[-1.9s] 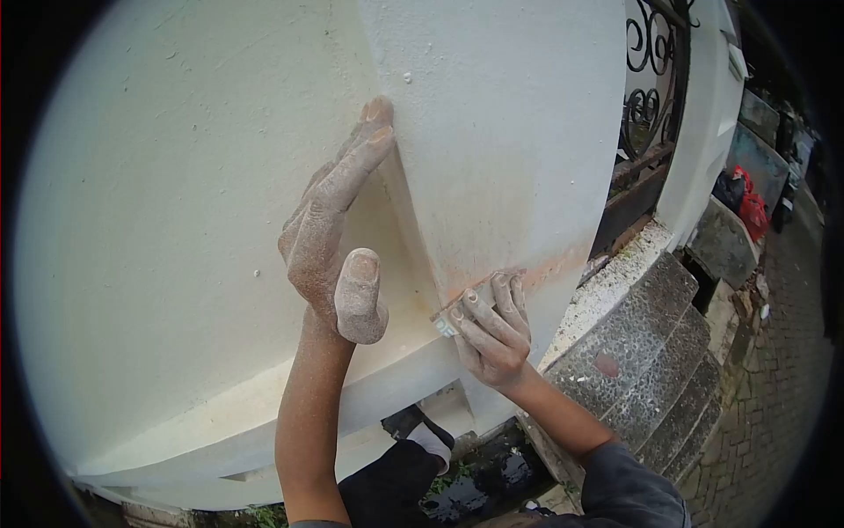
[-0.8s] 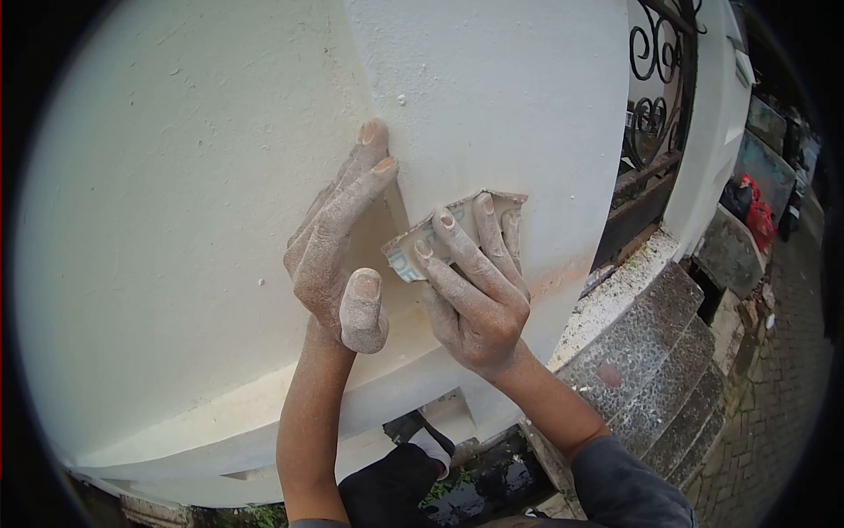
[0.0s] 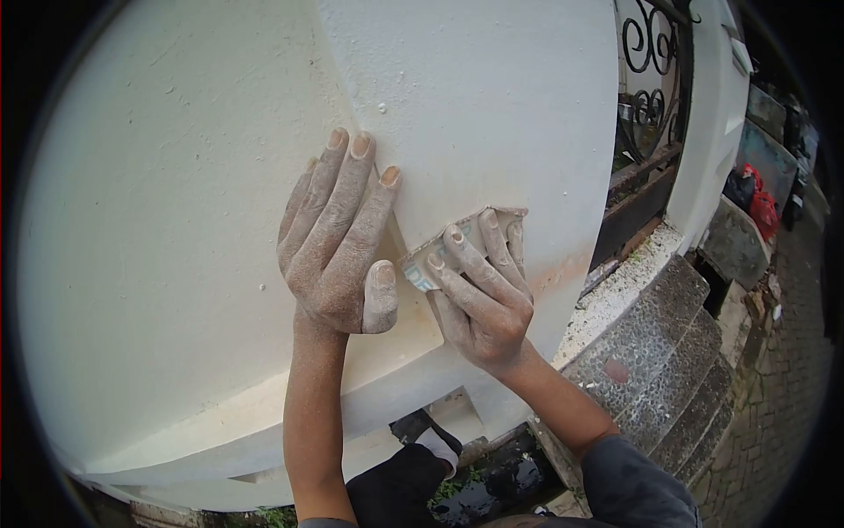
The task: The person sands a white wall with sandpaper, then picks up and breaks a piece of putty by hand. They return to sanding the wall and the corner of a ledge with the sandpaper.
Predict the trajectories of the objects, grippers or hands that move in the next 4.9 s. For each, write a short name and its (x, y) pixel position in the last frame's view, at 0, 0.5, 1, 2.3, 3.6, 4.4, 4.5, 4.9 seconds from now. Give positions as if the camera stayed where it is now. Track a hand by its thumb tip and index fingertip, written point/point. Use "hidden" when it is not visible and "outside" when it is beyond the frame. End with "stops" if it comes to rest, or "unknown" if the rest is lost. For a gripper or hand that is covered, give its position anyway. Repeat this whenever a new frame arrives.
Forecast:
folded sandpaper with blue lettering: (462, 246) (467, 318) (473, 295) (486, 248) (496, 181) (502, 183) (494, 236) (472, 262)
right hand: (436, 288)/(426, 268) (448, 342)/(444, 330) (452, 320)/(446, 307) (468, 275)/(463, 266) (476, 214)/(479, 204) (481, 228)/(481, 216) (472, 275)/(472, 265) (452, 300)/(451, 288)

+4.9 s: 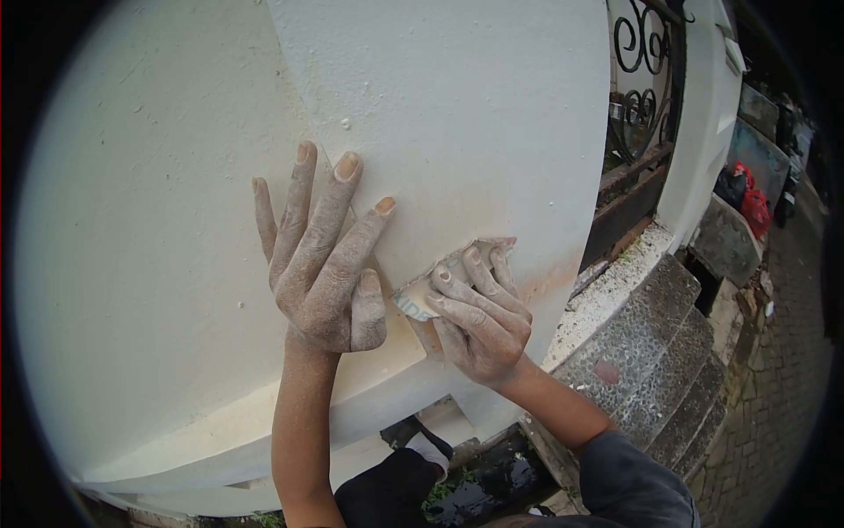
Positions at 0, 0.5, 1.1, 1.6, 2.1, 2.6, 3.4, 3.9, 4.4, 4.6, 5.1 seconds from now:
folded sandpaper with blue lettering: (452, 277) (441, 322) (448, 211) (469, 258) (462, 309) (460, 274) (484, 239) (473, 212) (463, 304) (469, 230) (482, 238)
left hand: (372, 255)/(397, 218) (373, 253)/(387, 210) (357, 261)/(383, 208) (370, 260)/(391, 214) unknown
right hand: (432, 317)/(430, 305) (425, 341)/(419, 336) (431, 266)/(431, 250) (453, 300)/(452, 288) (453, 334)/(453, 330) (445, 310)/(449, 294) (470, 271)/(474, 262) (459, 261)/(461, 248) (457, 328)/(458, 326) (455, 268)/(456, 254) (468, 278)/(470, 267)

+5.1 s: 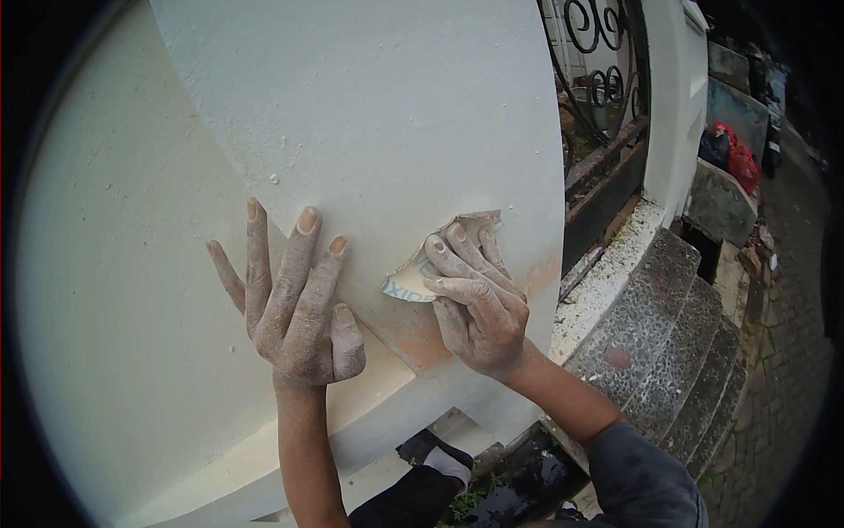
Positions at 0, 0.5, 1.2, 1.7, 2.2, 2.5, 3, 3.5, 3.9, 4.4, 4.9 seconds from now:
folded sandpaper with blue lettering: (440, 256) (458, 322) (427, 292) (416, 335) (410, 270) (414, 316) (363, 293) (382, 329) (393, 339) (389, 333) (350, 284)
right hand: (433, 297)/(432, 287) (456, 338)/(452, 335) (418, 324)/(417, 317) (411, 360)/(408, 354) (398, 302)/(401, 296) (400, 342)/(401, 336) (362, 339)/(355, 329) (381, 358)/(377, 355) (388, 367)/(389, 365) (388, 362)/(382, 357) (357, 337)/(346, 327)

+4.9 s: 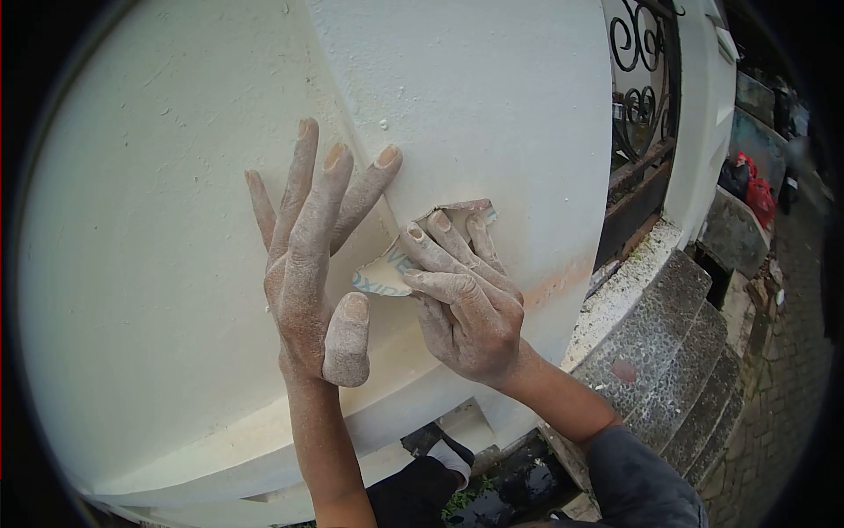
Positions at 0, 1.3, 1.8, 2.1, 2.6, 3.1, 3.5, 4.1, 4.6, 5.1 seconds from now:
folded sandpaper with blue lettering: (422, 248) (451, 320) (457, 324) (498, 234) (469, 317) (486, 259) (487, 250) (474, 308) (490, 267) (560, 433)
left hand: (397, 305)/(361, 155) (383, 314)/(348, 175) (395, 321)/(374, 192) (386, 313)/(365, 188) (418, 341)/(394, 204) (409, 310)/(394, 198) (400, 302)/(388, 200) (405, 293)/(391, 198) (411, 290)/(403, 205) (488, 250)/(484, 174)
right hand: (421, 302)/(414, 290) (447, 345)/(445, 332) (460, 352)/(456, 344) (483, 261)/(498, 261) (465, 342)/(470, 340) (469, 294)/(486, 286) (471, 283)/(484, 281) (464, 337)/(475, 328) (480, 291)/(490, 288) (556, 436)/(557, 432)

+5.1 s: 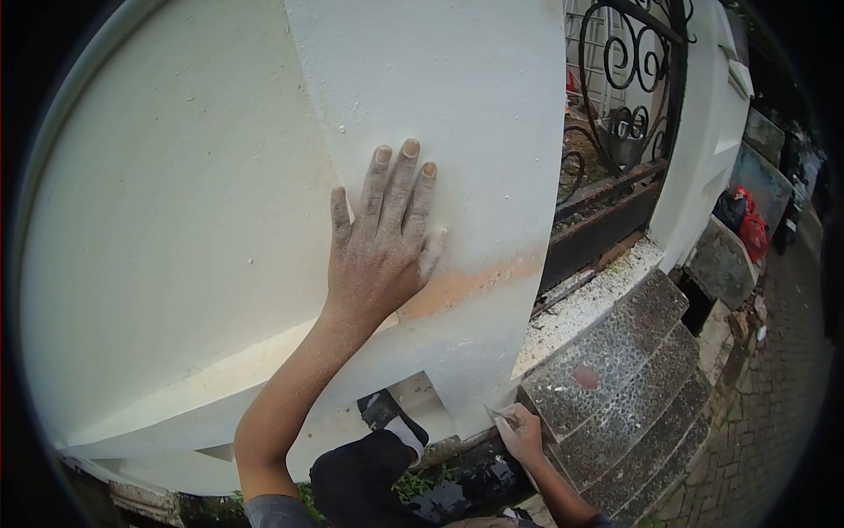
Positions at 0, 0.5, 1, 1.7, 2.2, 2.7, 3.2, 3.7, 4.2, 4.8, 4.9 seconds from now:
folded sandpaper with blue lettering: (502, 418) (558, 448) (542, 431) (503, 434) (518, 431) (530, 452) (519, 438) (527, 442) (521, 454) (492, 468) (457, 432)
left hand: (430, 231)/(426, 168) (521, 409)/(522, 386) (531, 428)/(526, 432) (498, 441)/(497, 435) (496, 441)/(497, 436) (512, 454)/(513, 445) (514, 454)/(512, 443) (517, 457)/(513, 448) (519, 462)/(514, 454) (488, 473)/(493, 463) (457, 448)/(462, 433)
right hand: (498, 421)/(500, 418) (573, 446)/(573, 438) (562, 435)/(564, 423) (539, 450)/(561, 401) (544, 451)/(558, 405) (550, 456)/(562, 409) (546, 447)/(552, 433) (545, 455)/(559, 413) (548, 468)/(552, 420) (506, 459)/(497, 443) (509, 423)/(501, 392)

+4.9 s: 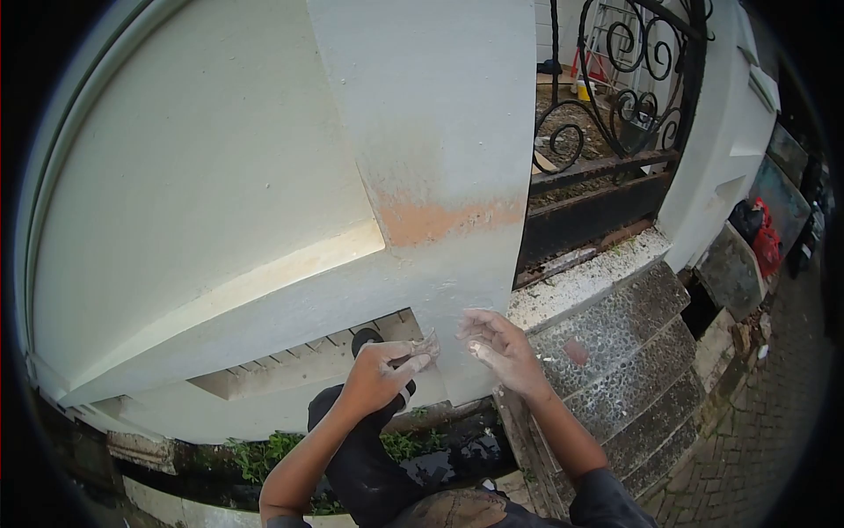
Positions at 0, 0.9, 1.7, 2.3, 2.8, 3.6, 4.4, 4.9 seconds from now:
folded sandpaper with blue lettering: (422, 350) (414, 131) (426, 152) (419, 136) (439, 210) (408, 173) (412, 195) (418, 208)
left hand: (420, 364)/(427, 352) (406, 157)/(423, 139) (420, 182)/(439, 160) (417, 167)/(434, 147) (421, 224)/(434, 212) (405, 198)/(415, 179) (402, 205)/(420, 194) (409, 220)/(419, 207)
right hand: (470, 348)/(465, 316) (476, 157)/(475, 132) (477, 159)/(477, 137) (480, 160)/(478, 140) stops

